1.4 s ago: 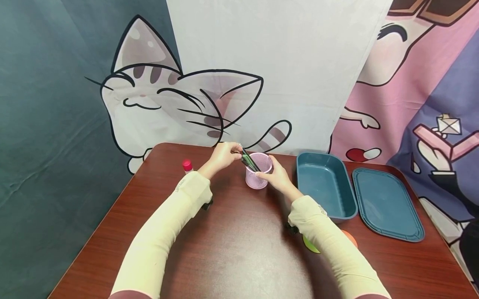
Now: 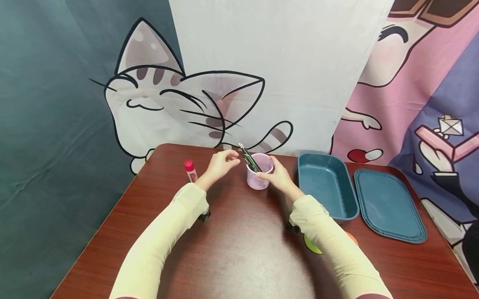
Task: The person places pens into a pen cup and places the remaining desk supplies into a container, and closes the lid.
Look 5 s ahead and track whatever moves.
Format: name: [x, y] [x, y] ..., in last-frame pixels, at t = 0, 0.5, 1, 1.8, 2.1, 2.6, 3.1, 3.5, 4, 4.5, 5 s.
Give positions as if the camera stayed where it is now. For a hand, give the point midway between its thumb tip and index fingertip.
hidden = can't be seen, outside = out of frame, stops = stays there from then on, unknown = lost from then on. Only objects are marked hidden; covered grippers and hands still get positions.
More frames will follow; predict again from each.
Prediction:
left hand: [238, 158] [231, 165] [219, 170] [202, 176] [193, 174] [183, 171] [187, 171] [189, 170] [190, 172] [189, 171] [195, 164]
right hand: [263, 165] [274, 160] [304, 161] [347, 169] [356, 175] [354, 184] stops

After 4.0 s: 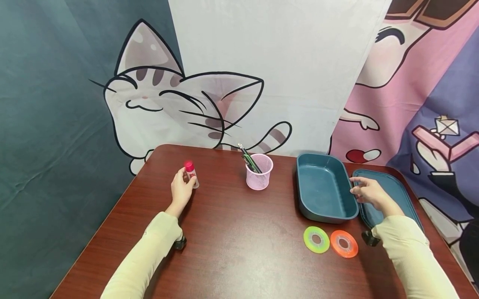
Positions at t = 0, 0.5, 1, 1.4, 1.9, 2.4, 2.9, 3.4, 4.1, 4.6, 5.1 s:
glue bottle with red cap: [192, 174] [191, 174] [197, 167] [206, 164] [221, 165] [241, 166] [272, 176] [291, 176] [307, 182] [313, 185] [317, 189]
left hand: [189, 173] [189, 172] [194, 165] [204, 161] [219, 162] [241, 165] [271, 174] [290, 174] [308, 179] [315, 182] [320, 186]

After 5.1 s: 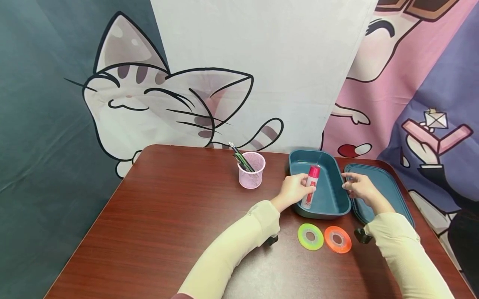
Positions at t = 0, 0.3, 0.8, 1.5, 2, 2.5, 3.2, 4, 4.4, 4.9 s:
left hand: [313, 184] [316, 188] [318, 192] [316, 192] [312, 192] [320, 191] [314, 209] [310, 234] [312, 241] [311, 241]

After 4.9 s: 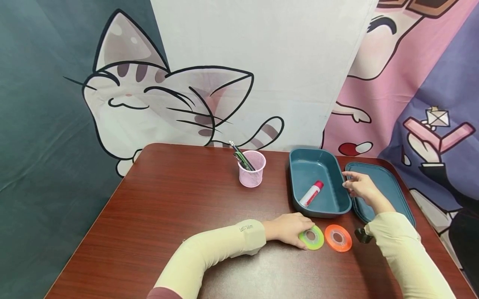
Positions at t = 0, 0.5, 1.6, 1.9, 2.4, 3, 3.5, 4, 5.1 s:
green tape roll: [311, 236] [314, 237] [317, 198] [320, 195] [324, 197] [325, 200] [326, 202] stops
left hand: [312, 239] [315, 240] [318, 200] [321, 198] [325, 200] [326, 204] [327, 203] [335, 200] [335, 240]

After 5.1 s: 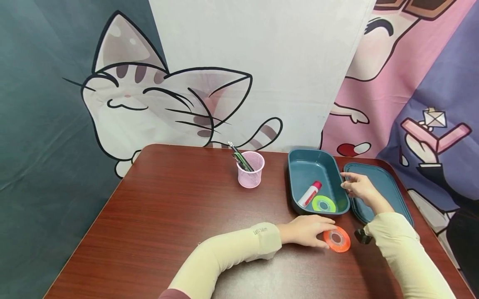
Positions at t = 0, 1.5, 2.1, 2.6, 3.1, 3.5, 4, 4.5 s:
orange tape roll: [337, 239] [320, 242] [317, 244] [315, 242] [312, 223] [309, 202] [306, 188] [305, 182]
left hand: [334, 240] [314, 250] [318, 244] [315, 243] [313, 227] [311, 205] [307, 189] [306, 183]

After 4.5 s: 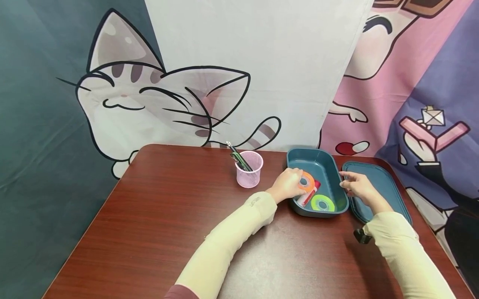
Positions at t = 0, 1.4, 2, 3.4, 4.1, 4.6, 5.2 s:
left hand: [305, 183] [299, 174] [290, 172] [290, 176] stops
right hand: [341, 179] [340, 178] [340, 178] [344, 178] [373, 186] [395, 198] [406, 207]

